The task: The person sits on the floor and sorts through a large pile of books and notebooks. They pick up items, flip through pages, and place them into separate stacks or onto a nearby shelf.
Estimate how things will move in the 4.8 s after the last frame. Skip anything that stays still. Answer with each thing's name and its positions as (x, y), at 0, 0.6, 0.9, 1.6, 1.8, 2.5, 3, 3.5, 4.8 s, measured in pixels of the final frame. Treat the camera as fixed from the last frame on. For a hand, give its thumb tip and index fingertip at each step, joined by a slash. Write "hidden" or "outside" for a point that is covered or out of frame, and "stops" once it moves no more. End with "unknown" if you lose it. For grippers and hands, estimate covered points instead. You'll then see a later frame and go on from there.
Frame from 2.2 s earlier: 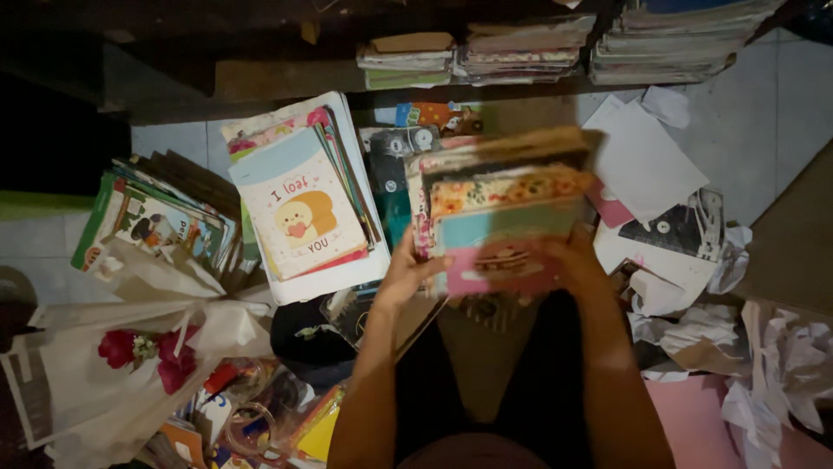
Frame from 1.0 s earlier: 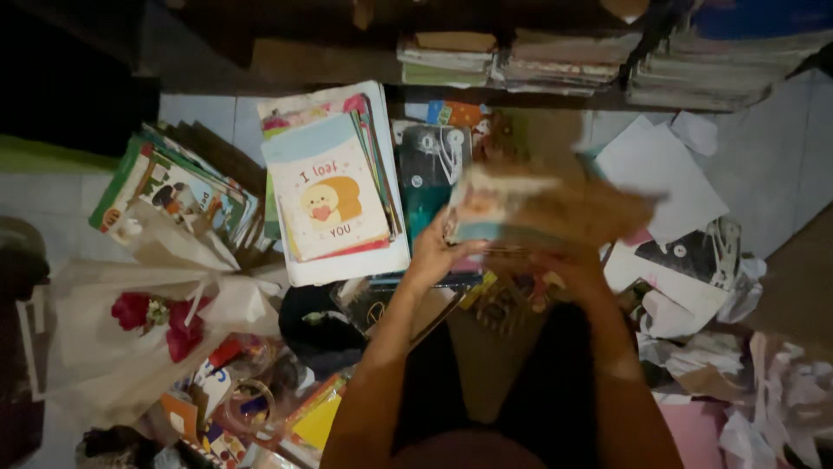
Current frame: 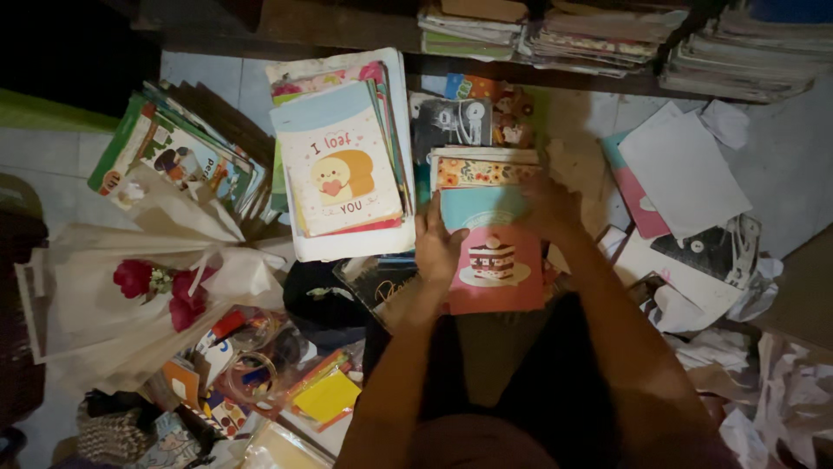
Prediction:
pink and teal cake notebook: (492, 250) (489, 243) (491, 247) (492, 243) (526, 221) (334, 169) stops
stack of books with floral Flower Bloom cover: (488, 219) (484, 215) (483, 218) (469, 227) (469, 227) (469, 227) (479, 228) (491, 230) (551, 169)
left hand: (468, 232)/(435, 191) (463, 225)/(434, 189) (464, 222)/(436, 187) (474, 220)/(464, 192) (479, 218)/(475, 196) (296, 183)/(283, 171) (347, 212)/(331, 191) (476, 222)/(448, 200) (488, 203)/(481, 176)
right hand: (519, 206)/(528, 185) (520, 208)/(520, 191) (521, 229)/(522, 219) (527, 244)/(535, 217) (537, 244)/(528, 225) (374, 174)/(381, 138) (450, 192)/(474, 172) (522, 230)/(527, 236) (576, 250)/(620, 206)

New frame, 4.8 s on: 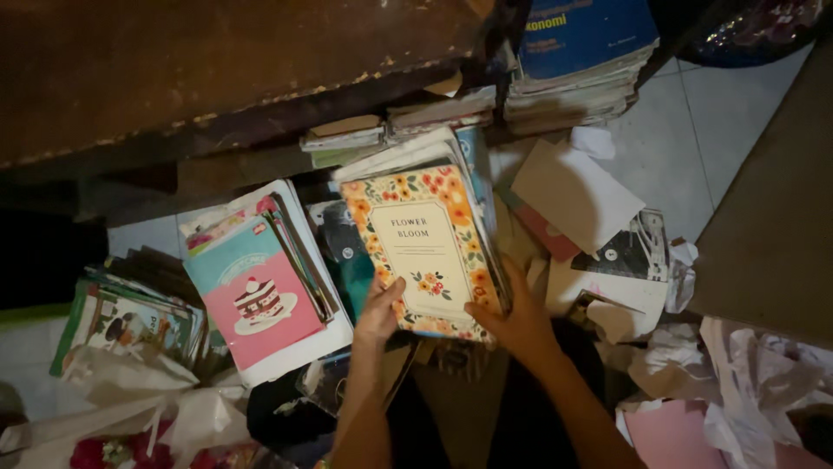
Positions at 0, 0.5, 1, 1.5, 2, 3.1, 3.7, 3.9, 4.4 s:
stack of books with floral Flower Bloom cover: (423, 250) (567, 152) (633, 113) (615, 6) outside outside outside outside outside
left hand: (402, 284)/(395, 259) (508, 205)/(477, 177) (582, 165)/(545, 121) (547, 87)/(529, 76) (523, 65)/(523, 74) (517, 78)/(514, 85) (517, 147)/(516, 143) (503, 214)/(508, 210) (540, 157)/(539, 136)
right hand: (474, 311)/(502, 260) (602, 226)/(632, 181) (654, 179)/(677, 132) (644, 59)/(659, 6) (613, 60)/(650, 26) (521, 39)/outside (513, 47)/outside (511, 46)/(526, 0) (540, 40)/(552, 1)

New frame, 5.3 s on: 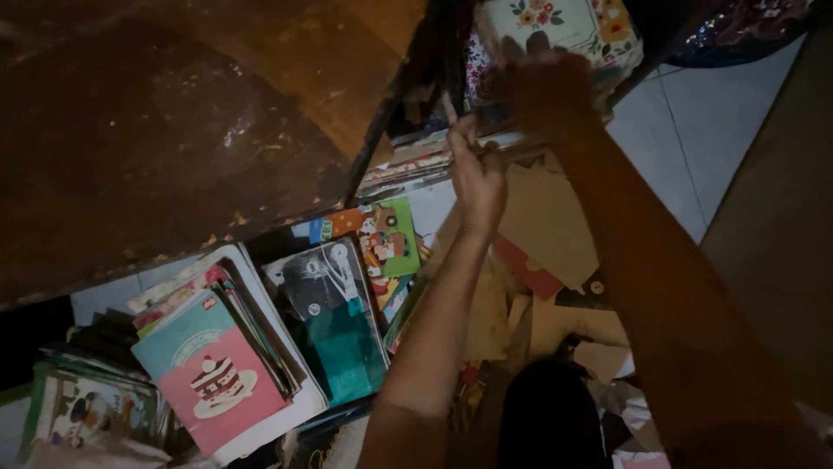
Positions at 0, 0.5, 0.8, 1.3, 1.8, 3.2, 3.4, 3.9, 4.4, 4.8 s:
stack of books with floral Flower Bloom cover: (557, 29) (547, 27) (553, 29) (591, 21) hidden hidden hidden (502, 179) stops
colorful Kamus Lengkap dictionary: (409, 310) (409, 310) (409, 310) (409, 310) (409, 310) (417, 357) (387, 428) outside outside outside
left hand: (492, 147)/(474, 117) (490, 138)/(474, 106) (496, 77)/(500, 60) (492, 46)/(484, 38) (482, 240)/(476, 223) (382, 337)/(390, 326) (380, 384)/(381, 350) (344, 461)/(329, 423) (318, 459)/(314, 432) (392, 415)/(394, 390)
right hand: (501, 97)/(518, 52) (485, 104)/(507, 43) (510, 96)/(528, 49) (511, 105)/(525, 57) (483, 250)/(480, 231) (467, 352)/(472, 329) (455, 391)/(453, 375) outside/(419, 429) outside/(432, 445) (457, 424)/(468, 391)

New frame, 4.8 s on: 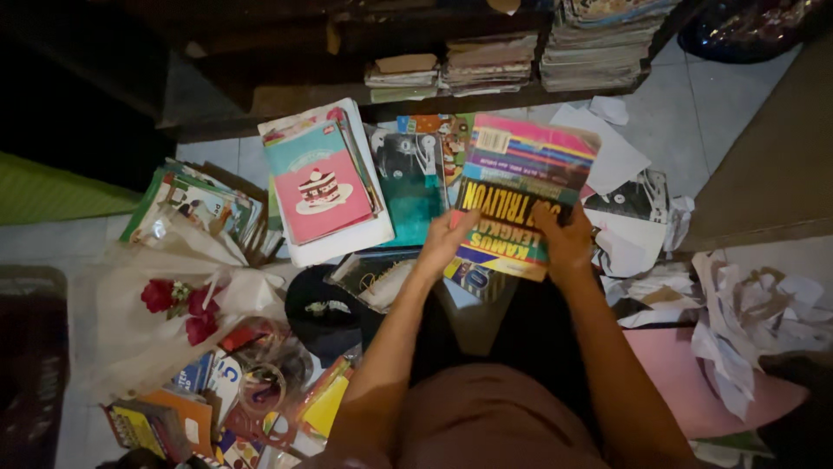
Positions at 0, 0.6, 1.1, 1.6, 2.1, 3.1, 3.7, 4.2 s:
colorful Kamus Lengkap dictionary: (521, 198) (489, 186) (492, 180) (516, 173) (504, 194) outside outside hidden
left hand: (478, 219)/(476, 213) (474, 197)/(463, 179) (474, 188)/(465, 174) (463, 174)/(471, 174) (466, 195)/(465, 199) (480, 17)/outside outside (467, 30)/(450, 37)
right hand: (538, 210)/(546, 196) (522, 206)/(531, 190) (523, 232)/(525, 214) (563, 213)/(551, 214) (537, 229)/(536, 219) (607, 3)/outside outside (560, 62)/(559, 46)

